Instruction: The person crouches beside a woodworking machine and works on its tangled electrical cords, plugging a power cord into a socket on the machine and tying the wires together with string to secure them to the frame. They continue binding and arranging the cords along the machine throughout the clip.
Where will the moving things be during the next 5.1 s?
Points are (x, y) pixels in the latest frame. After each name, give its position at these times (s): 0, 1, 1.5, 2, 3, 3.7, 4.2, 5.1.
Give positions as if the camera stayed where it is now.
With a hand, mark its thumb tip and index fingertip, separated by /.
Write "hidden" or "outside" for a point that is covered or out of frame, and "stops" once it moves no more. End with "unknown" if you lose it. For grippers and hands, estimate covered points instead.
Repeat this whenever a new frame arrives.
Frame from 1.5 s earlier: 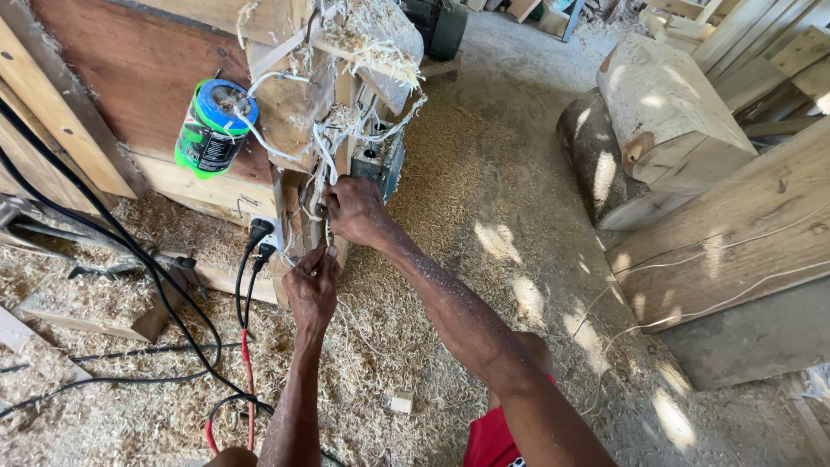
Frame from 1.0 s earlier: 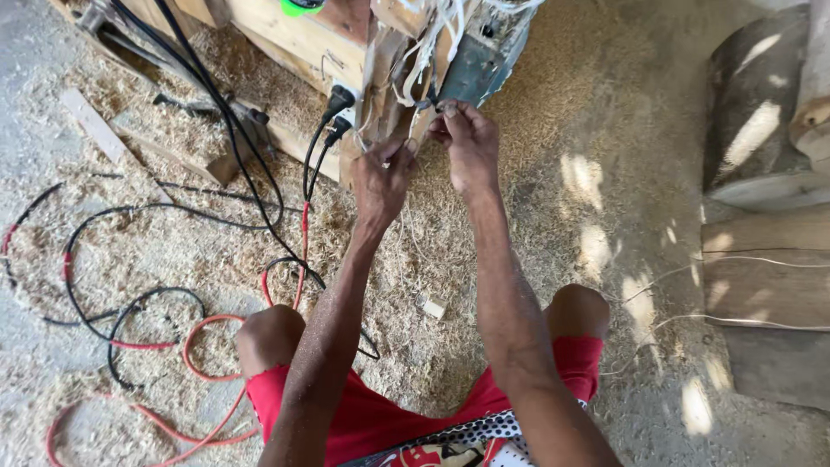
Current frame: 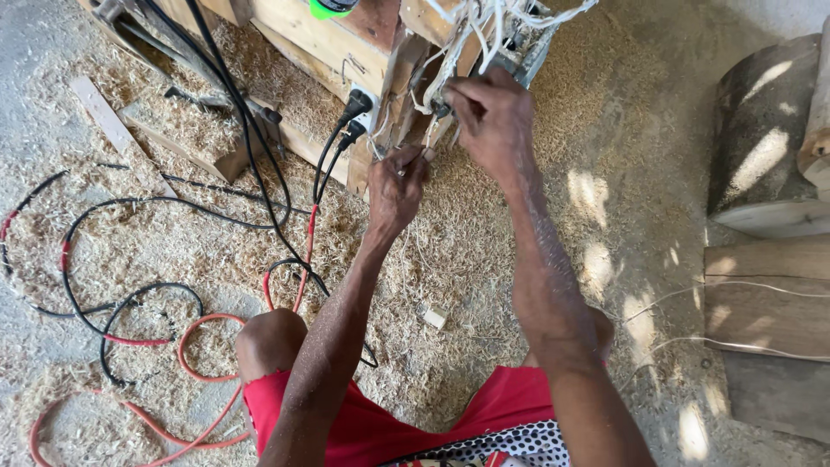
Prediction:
thin white wire: (418, 246) (378, 152) (382, 155) (378, 152) (413, 207) (414, 218) (417, 212) (415, 207)
white cable with black taped splice: (434, 106) (442, 102) (453, 107) (439, 128) (382, 95) (412, 86) (424, 101) (430, 108)
left hand: (421, 159)/(427, 158) (425, 155)/(434, 153) (432, 158)/(442, 160) (421, 160)/(428, 157) (357, 84)/(358, 65) (414, 71)/(417, 58) (414, 131)/(413, 123) (413, 142)/(409, 141)
right hand: (452, 91)/(450, 90) (463, 93)/(468, 98) (465, 96)/(456, 86) (458, 148)/(452, 145) (384, 69)/(383, 68) (423, 72)/(422, 64) (440, 107)/(444, 111) (494, 96)/(493, 109)

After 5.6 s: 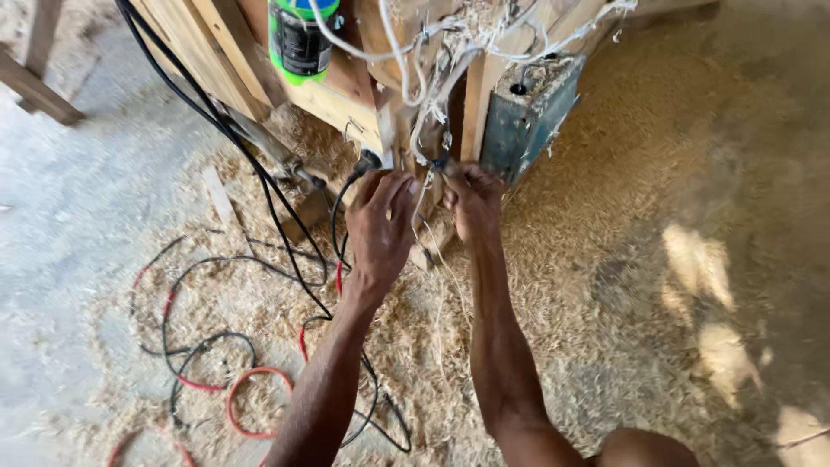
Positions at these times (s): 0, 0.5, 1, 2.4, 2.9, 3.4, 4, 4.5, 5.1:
thin white wire: (437, 259) (452, 272) (473, 269) (458, 275) (461, 283) (438, 258) (448, 263) (484, 296) (459, 272)
strip of black electrical tape: hidden hidden hidden (470, 201) (465, 201) (414, 144) (419, 149) (427, 156) (547, 201)
white cable with black taped splice: (433, 161) (420, 156) (421, 164) (435, 163) (430, 157) (416, 153) (411, 153) (422, 151) (412, 158)
left hand: (407, 181)/(409, 173) (405, 165)/(415, 131) (410, 183)/(420, 185) (443, 203)/(443, 200) (451, 210)/(463, 197) (409, 174)/(414, 147) (403, 162)/(404, 147) (416, 163)/(429, 176) (387, 162)/(390, 149)
right hand: (447, 171)/(448, 171) (423, 155)/(421, 146) (445, 173)/(441, 161) (483, 188)/(478, 189) (474, 198)/(474, 197) (414, 156)/(414, 147) (426, 152)/(426, 147) (438, 147)/(421, 138) (549, 160)/(539, 154)

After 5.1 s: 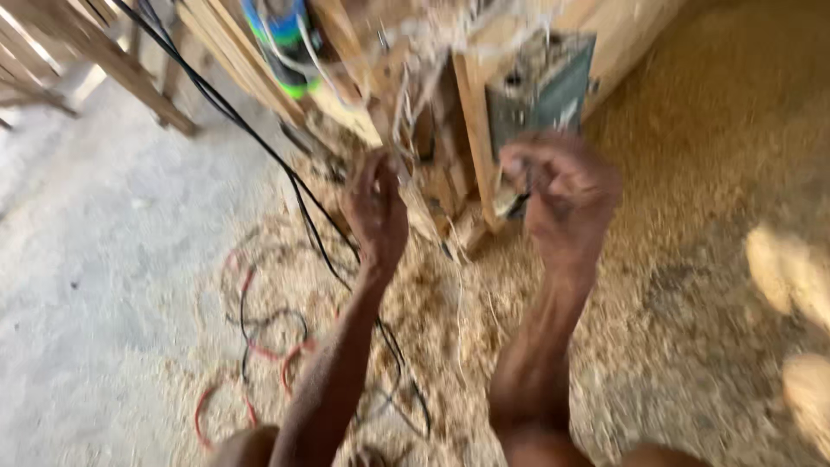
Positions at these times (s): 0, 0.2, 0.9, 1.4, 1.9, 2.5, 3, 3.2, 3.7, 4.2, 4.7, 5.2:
thin white wire: (458, 266) (451, 258) (450, 257) (447, 255) (445, 250) (431, 251) (448, 244) (450, 248) (442, 244) (418, 276) (426, 265) (435, 266)
strip of black electrical tape: (521, 197) (460, 189) (455, 175) (470, 187) (467, 192) (437, 198) (464, 184) (463, 176) (457, 170) (460, 162) (493, 156) (497, 162)
white cable with black taped splice: (412, 156) (425, 157) (441, 157) (442, 157) (438, 159) (435, 159) (434, 159) (432, 159) (433, 161) (444, 156) (469, 147) (472, 148)
left hand: (388, 161)/(391, 148) (403, 164)/(408, 158) (425, 191)/(433, 186) (428, 190)/(431, 178) (419, 181)/(428, 172) (421, 179)/(424, 169) (416, 181)/(421, 170) (415, 182)/(418, 173) (423, 182)/(426, 173) (422, 155)/(420, 144) (453, 137)/(459, 131) (462, 135)/(466, 117)
right hand: (521, 155)/(513, 149) (464, 163)/(460, 154) (456, 161)/(456, 157) (458, 168)/(456, 165) (453, 174)/(455, 168) (434, 172)/(438, 169) (453, 156)/(451, 143) (447, 147)/(446, 141) (463, 136)/(450, 125) (481, 133)/(452, 125) (492, 139)/(493, 127) (495, 137)/(496, 125)

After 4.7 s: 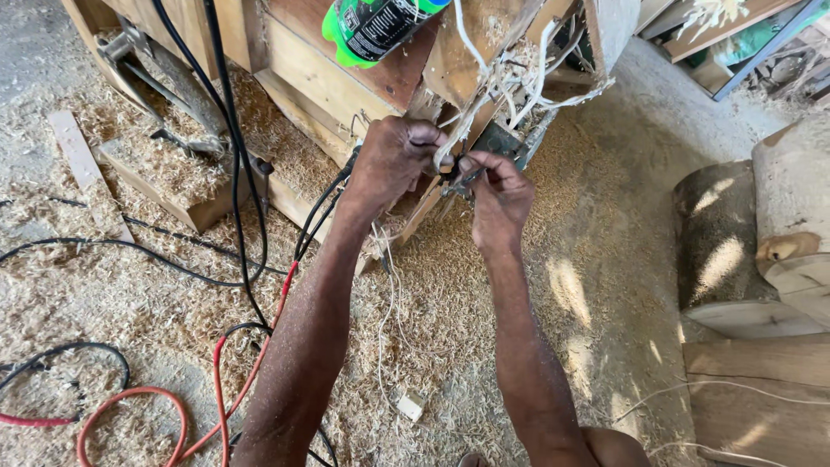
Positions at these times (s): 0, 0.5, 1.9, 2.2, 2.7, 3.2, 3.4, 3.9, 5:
thin white wire: (389, 279) (391, 279) (407, 320) (423, 308) (418, 295) (402, 265) (417, 267) (408, 264) (399, 266)
strip of black electrical tape: (464, 179) (464, 185) (479, 195) (466, 196) (456, 193) (420, 209) (420, 209) (426, 201) (397, 345)
white cable with black taped splice: (447, 166) (445, 166) (435, 159) (430, 162) (424, 168) (407, 165) (409, 167) (417, 167) (420, 165)
left hand: (440, 153)/(448, 149) (438, 152)/(452, 137) (428, 180)/(426, 151) (427, 181)/(439, 146) (414, 178)/(425, 147) (385, 144)/(398, 143) (412, 137)/(428, 133) (418, 141)/(423, 138) (419, 144)/(424, 126)
right hand: (465, 163)/(472, 154) (469, 162)/(472, 152) (445, 160)/(446, 157) (437, 162)/(439, 150) (438, 154)/(432, 156) (419, 153)/(405, 143) (420, 149)/(408, 137) (422, 178)/(414, 187) (430, 156)/(433, 154)

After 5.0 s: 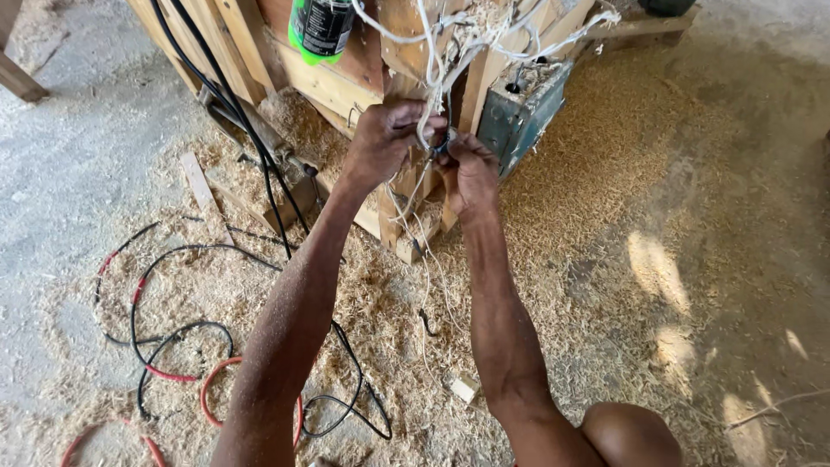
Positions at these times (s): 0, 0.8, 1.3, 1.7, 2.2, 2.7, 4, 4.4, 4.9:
left hand: (429, 128)/(433, 110) (426, 136)/(434, 123) (418, 116)/(427, 108) (424, 144)/(432, 128) (420, 140)/(431, 129) (412, 128)/(424, 122) (406, 146)/(430, 128) (419, 127)/(427, 123) (407, 122)/(419, 116)
right hand: (447, 138)/(450, 136) (459, 136)/(459, 126) (451, 131)/(452, 133) (451, 153)/(454, 151) (425, 131)/(426, 124) (440, 140)/(441, 131) (449, 161)/(433, 156) (428, 139)/(434, 132) (448, 159)/(449, 166)

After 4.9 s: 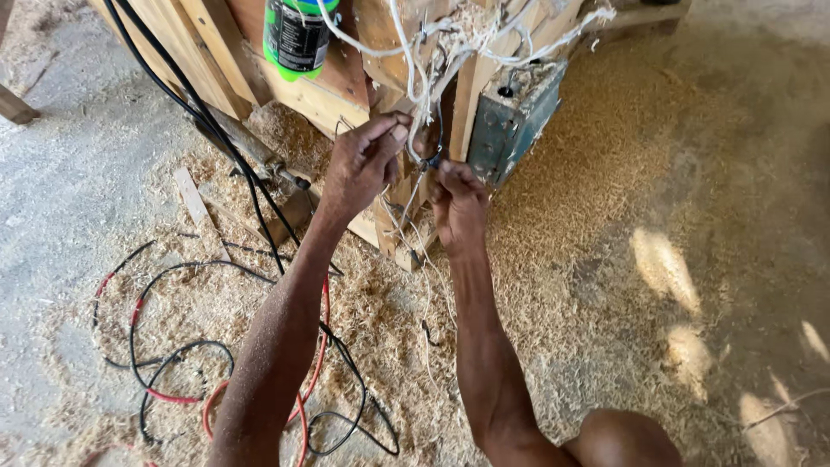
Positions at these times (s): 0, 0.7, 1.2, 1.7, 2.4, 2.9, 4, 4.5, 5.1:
white cable with black taped splice: (428, 162) (421, 156) (414, 154) (411, 153) (424, 159) (420, 159) (423, 161) (426, 160) (417, 158)
left hand: (398, 132)/(410, 124) (414, 138)/(415, 135) (405, 132)/(414, 126) (392, 134)/(401, 110) (409, 156)/(409, 154) (409, 139)/(417, 131) (398, 148)/(405, 116) (410, 151)/(411, 145) (390, 135)/(402, 122)
right hand: (443, 167)/(443, 173) (419, 130)/(422, 123) (424, 148)/(428, 141) (418, 147)/(417, 137) (435, 160)/(435, 150) (418, 125)/(422, 122) (469, 158)/(463, 163) (445, 165)/(441, 168) (428, 138)/(424, 133)

